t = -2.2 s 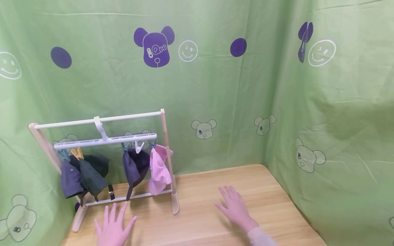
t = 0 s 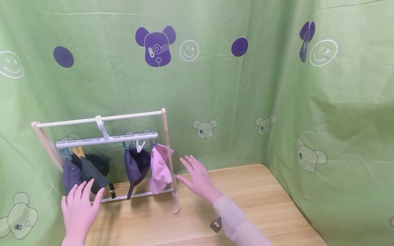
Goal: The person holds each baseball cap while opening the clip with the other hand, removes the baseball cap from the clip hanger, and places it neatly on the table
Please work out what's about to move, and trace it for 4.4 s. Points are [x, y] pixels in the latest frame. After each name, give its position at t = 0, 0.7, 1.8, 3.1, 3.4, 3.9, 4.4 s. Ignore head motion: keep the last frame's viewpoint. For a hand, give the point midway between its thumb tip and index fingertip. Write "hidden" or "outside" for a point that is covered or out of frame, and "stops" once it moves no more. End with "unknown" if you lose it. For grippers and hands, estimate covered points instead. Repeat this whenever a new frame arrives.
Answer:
dark gray baseball cap: [71, 176] [71, 176] [71, 176] [71, 176] [71, 176] [71, 176] [80, 177]
left hand: [109, 184] [98, 172] [85, 151] unknown
right hand: [190, 166] [179, 155] [165, 138] [148, 117] [145, 117] [146, 121] [146, 120]

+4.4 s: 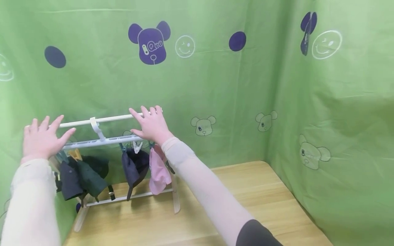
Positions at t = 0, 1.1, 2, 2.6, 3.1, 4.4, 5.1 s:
small wooden drying rack: [106, 158] [106, 158] [118, 159] [126, 157] [133, 156] [147, 153] [158, 150]
pale blue clip hanger: [103, 141] [103, 142] [114, 141] [123, 141] [129, 139] [144, 136] [154, 134]
dark gray baseball cap: [71, 180] [72, 181] [83, 183] [90, 181] [97, 179] [115, 173] [126, 171]
left hand: [80, 121] [83, 123] [94, 122] [102, 121] [109, 119] [125, 117] [135, 116]
right hand: [141, 120] [144, 120] [157, 119] [166, 117] [172, 115] [187, 113] [197, 110]

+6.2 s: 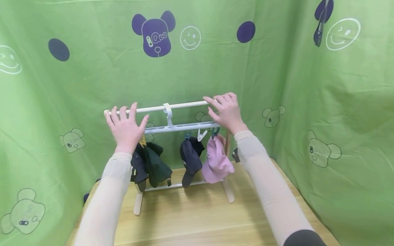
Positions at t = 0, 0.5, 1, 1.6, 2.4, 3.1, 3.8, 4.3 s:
small wooden drying rack: [174, 143] [178, 143] [182, 142] stops
pale blue clip hanger: [171, 128] [174, 128] [179, 127] stops
dark gray baseball cap: [139, 167] [143, 167] stops
left hand: [153, 109] [157, 108] [162, 107] [162, 107] [162, 108] [160, 112] [154, 133] [150, 149]
right hand: [216, 103] [220, 102] [225, 101] [227, 100] [227, 102] [226, 104] [219, 121] [206, 134]

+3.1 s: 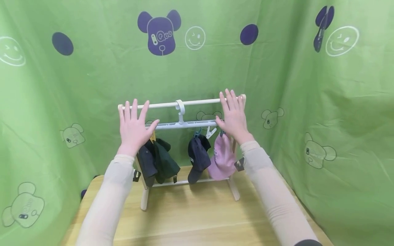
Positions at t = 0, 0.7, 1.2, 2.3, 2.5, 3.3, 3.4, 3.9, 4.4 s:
left hand: [164, 111] [157, 131] [152, 147] [153, 162] [154, 162] [155, 163] [155, 163] [157, 167] [158, 170]
right hand: [228, 105] [220, 121] [207, 133] [185, 142] [183, 142] [174, 144] [172, 145] [164, 148] [157, 150]

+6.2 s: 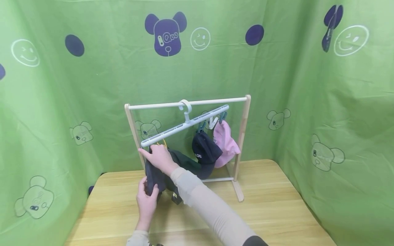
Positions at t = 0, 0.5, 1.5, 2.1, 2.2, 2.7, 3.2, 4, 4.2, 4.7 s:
left hand: [164, 180] [162, 179] [157, 182] [147, 180] [145, 179] [144, 179] [149, 184] stops

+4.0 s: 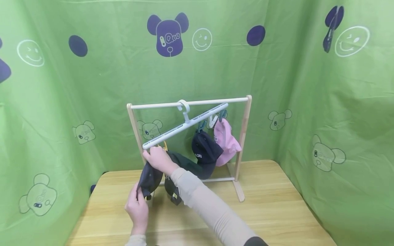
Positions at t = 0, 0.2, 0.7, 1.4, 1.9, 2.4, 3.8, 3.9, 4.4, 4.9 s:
dark gray baseball cap: [150, 180] [150, 180] [150, 180] [152, 180] [153, 181] [151, 182] [145, 184] [144, 185] [139, 186] [133, 188]
left hand: [150, 184] [150, 184] [150, 185] [153, 186] [153, 187] [151, 188] [140, 188] [139, 187] [132, 189] [127, 191]

